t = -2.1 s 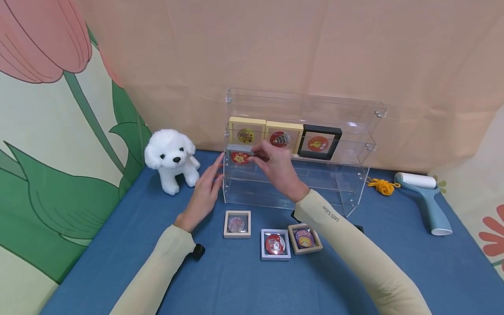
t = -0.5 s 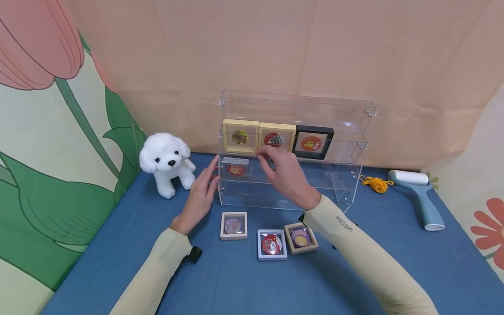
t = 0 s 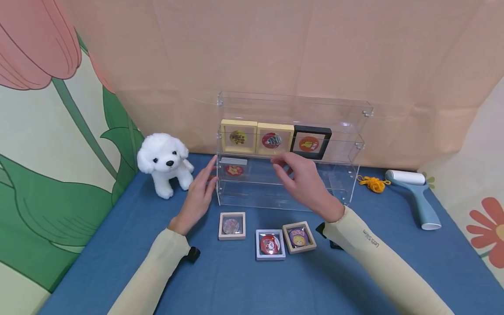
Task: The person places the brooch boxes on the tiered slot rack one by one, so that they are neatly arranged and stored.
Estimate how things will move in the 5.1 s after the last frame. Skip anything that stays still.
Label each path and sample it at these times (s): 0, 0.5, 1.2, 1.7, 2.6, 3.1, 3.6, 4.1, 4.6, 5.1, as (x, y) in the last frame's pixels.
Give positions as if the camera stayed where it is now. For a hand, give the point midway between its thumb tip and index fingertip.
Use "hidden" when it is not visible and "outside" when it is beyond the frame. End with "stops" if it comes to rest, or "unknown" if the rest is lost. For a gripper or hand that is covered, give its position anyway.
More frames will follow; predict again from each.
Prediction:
right hand: (268, 165) (282, 175) (315, 192) (331, 208) (352, 230) (351, 234) (348, 235) (350, 236) (353, 236) (358, 232)

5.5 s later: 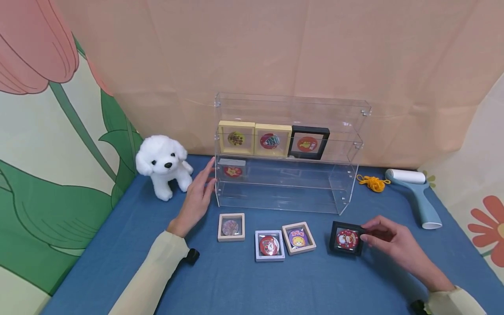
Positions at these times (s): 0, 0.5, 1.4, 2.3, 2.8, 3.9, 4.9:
black box with red brooch: (346, 239) (343, 233) (312, 199) (281, 168) (270, 157) (258, 165) (258, 173)
right hand: (357, 232) (354, 227) (325, 195) (293, 163) (281, 152) (266, 160) (265, 166)

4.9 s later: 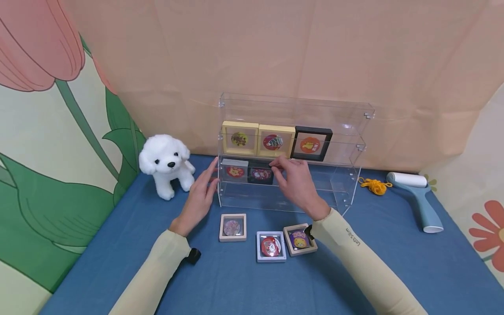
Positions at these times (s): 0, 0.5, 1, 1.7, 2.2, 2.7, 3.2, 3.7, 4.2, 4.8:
right hand: (268, 167) (274, 163) (288, 167) (295, 185) (303, 197) (310, 209) (312, 221) (311, 231) (306, 234) (303, 235)

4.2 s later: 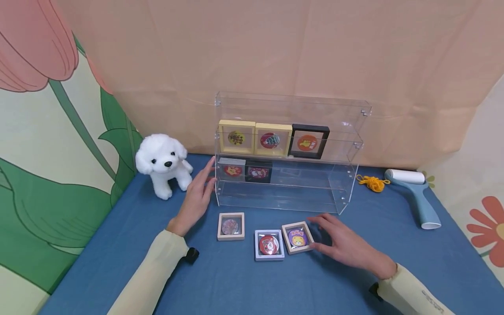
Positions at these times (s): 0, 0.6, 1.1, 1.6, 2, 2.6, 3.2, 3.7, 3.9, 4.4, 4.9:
beige box with purple and yellow brooch: (298, 237) (298, 237) (298, 238) (300, 239) (302, 241) (302, 243) (302, 237) (301, 232) (301, 228) (301, 216) (298, 203)
right hand: (304, 233) (301, 234) (303, 233) (307, 234) (307, 233) (309, 231) (310, 228) (310, 224) (310, 220) (311, 209) (311, 197)

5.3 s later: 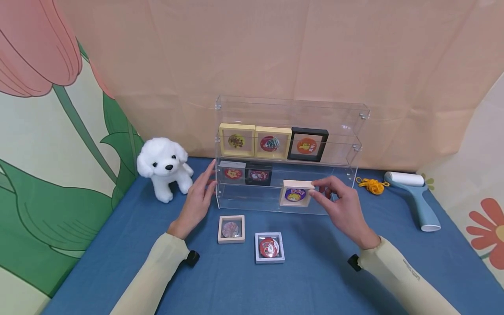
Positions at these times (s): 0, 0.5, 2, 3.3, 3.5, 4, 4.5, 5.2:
beige box with purple and yellow brooch: (296, 193) (294, 180) (287, 159) (284, 176) stops
right hand: (308, 188) (307, 174) (297, 154) (292, 171) (293, 170) (297, 167) (304, 167) (304, 189)

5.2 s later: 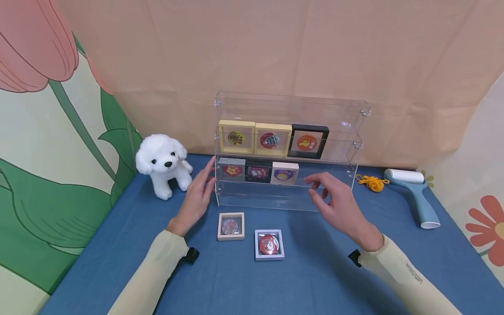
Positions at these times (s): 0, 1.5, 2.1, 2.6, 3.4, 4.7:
right hand: (304, 186) (292, 227) (283, 238) (278, 242) stops

